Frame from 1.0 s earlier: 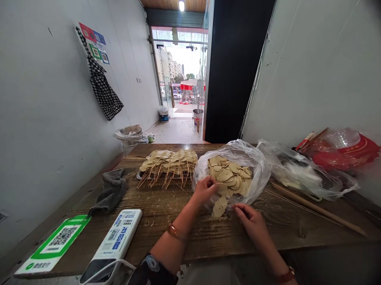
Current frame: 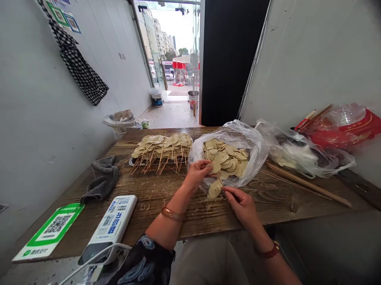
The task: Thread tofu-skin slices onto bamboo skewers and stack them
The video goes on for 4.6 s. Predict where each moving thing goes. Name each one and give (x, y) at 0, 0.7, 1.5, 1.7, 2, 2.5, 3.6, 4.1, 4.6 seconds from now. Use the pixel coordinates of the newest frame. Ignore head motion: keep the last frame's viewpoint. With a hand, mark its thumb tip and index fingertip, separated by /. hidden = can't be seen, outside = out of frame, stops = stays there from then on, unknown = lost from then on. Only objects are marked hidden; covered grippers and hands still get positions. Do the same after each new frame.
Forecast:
thin bamboo skewer: (219, 184) (219, 183) (221, 184) (221, 184) (220, 184) (220, 185) (224, 187) (226, 189) (227, 186)
oval tofu-skin slice: (215, 167) (216, 167) (220, 173) (217, 171) (217, 171) (218, 171) (222, 175) (226, 182) (227, 179)
left hand: (215, 168)/(213, 165) (215, 168)/(213, 166) (218, 173)/(217, 170) (218, 171)/(216, 169) (216, 168)/(215, 169) (217, 169)/(215, 170) (221, 176)/(221, 171) (228, 179)/(224, 184) (229, 177)/(224, 184)

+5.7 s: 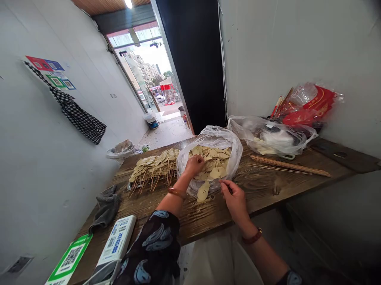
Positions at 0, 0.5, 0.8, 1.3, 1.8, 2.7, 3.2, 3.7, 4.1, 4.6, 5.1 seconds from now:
thin bamboo skewer: (219, 178) (208, 183) (205, 187) stops
oval tofu-skin slice: (218, 173) (209, 181) (204, 185) stops
left hand: (203, 163)/(204, 164) (195, 164)/(195, 164) (192, 169)/(192, 165) (189, 170)/(189, 168) (191, 172)/(191, 169) (194, 173)/(194, 171) (192, 172)/(192, 171) (190, 171)/(191, 172) (190, 171)/(191, 172) (191, 171)/(192, 173) (193, 172)/(194, 173)
right hand: (223, 184)/(218, 181) (215, 190)/(211, 189) (212, 194)/(207, 193) stops

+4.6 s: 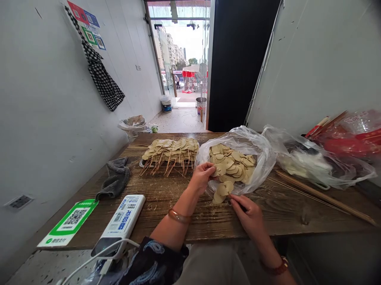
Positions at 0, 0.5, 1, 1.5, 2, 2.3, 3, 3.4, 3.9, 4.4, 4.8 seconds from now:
thin bamboo skewer: (226, 190) (227, 190) (229, 190) (229, 190) (228, 189) (230, 189) (231, 190) (233, 192) (251, 186) stops
oval tofu-skin slice: (226, 188) (226, 188) (227, 187) (228, 187) (227, 184) (228, 184) (230, 186) (231, 189) (249, 180) (247, 180) (245, 181)
oval tofu-skin slice: (220, 169) (220, 169) (223, 172) (226, 173) (224, 170) (225, 172) (227, 175) (231, 178) (251, 170) (249, 170) (247, 170)
left hand: (219, 167)/(216, 169) (220, 169)/(218, 170) (222, 172)/(219, 172) (225, 171)/(225, 171) (224, 172)/(223, 170) (226, 174)/(224, 172) (230, 176)/(227, 175) (233, 179)/(231, 178) (222, 168)/(222, 169) (224, 178)/(226, 178) (221, 180)/(224, 178)
right hand: (233, 201)/(227, 197) (233, 201)/(228, 196) (234, 199)/(229, 197) (235, 200)/(230, 197) (235, 200)/(229, 198) (235, 200)/(230, 198) (236, 199)/(230, 198) (236, 198)/(233, 201) (254, 194)/(249, 191) stops

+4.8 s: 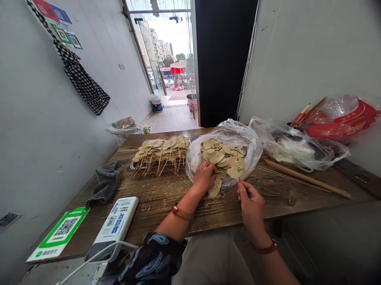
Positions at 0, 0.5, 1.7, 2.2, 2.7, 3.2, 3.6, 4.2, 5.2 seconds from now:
thin bamboo skewer: (238, 177) (235, 178) (221, 190) stops
oval tofu-skin slice: (235, 173) (232, 174) (220, 189) stops
oval tofu-skin slice: (235, 162) (232, 164) (216, 179) stops
oval tofu-skin slice: hidden (218, 173) (208, 161) (209, 162) (210, 163) (210, 162) (210, 162) (211, 164) (214, 166)
left hand: (213, 175)/(216, 172) (216, 174)/(218, 174) (205, 161)/(205, 160) (206, 162)/(206, 161) (208, 165)/(210, 164) (208, 164)/(208, 162) (207, 163)/(207, 163) (209, 164)/(209, 164) (212, 169)/(212, 164)
right hand: (240, 184)/(236, 182) (237, 186)/(234, 183) (228, 199)/(224, 200) stops

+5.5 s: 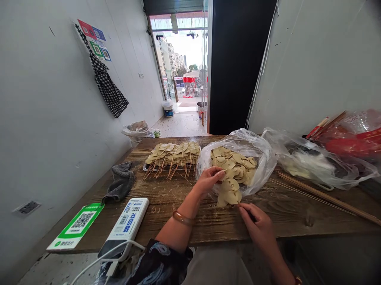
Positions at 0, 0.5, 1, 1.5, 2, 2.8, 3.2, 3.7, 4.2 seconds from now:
thin bamboo skewer: (234, 198) (234, 199) (235, 198) (233, 197) (232, 196) (235, 197) (237, 197) (246, 193) (261, 192)
oval tofu-skin slice: (233, 197) (233, 197) (233, 197) (232, 195) (230, 191) (232, 194) (234, 195) (245, 193) (261, 192)
oval tofu-skin slice: (230, 186) (229, 187) (230, 186) (231, 186) (228, 181) (231, 185) (234, 186) (243, 182) (258, 181)
oval tofu-skin slice: (227, 174) (228, 174) (229, 173) (229, 177) (225, 169) (228, 175) (231, 175) (245, 173) (257, 171)
left hand: (226, 173)/(226, 173) (228, 176)/(225, 177) (225, 171)/(228, 175) (228, 175)/(232, 175) (224, 170)/(226, 170) (229, 175)/(233, 176) (232, 177)/(234, 178) (223, 169)/(227, 170) (222, 177)/(225, 177)
right hand: (241, 209)/(237, 208) (241, 208)/(237, 208) (242, 209)/(237, 207) (240, 209)/(235, 207) (240, 208)/(234, 206) (241, 206)/(236, 204) (242, 205)/(236, 204) (251, 205)/(246, 203) (264, 203)/(259, 199)

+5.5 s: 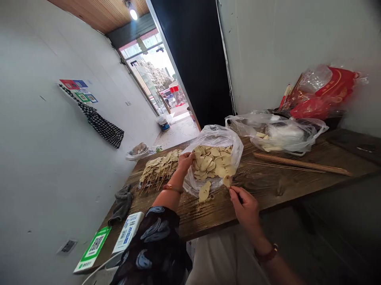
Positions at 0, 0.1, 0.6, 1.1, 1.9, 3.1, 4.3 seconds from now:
thin bamboo skewer: (227, 181) (225, 183) (217, 190) stops
oval tofu-skin slice: (227, 181) (225, 183) (217, 191) stops
oval tofu-skin slice: (225, 171) (222, 173) (213, 183) (211, 185) stops
oval tofu-skin slice: (223, 162) (220, 165) (208, 175) (207, 178) stops
oval tofu-skin slice: hidden (196, 160) (199, 163) (196, 167) (197, 167) (197, 170) (197, 171)
right hand: (232, 192)/(227, 189) (230, 193)/(226, 191) (225, 198)/(221, 199) (222, 200)/(220, 200) stops

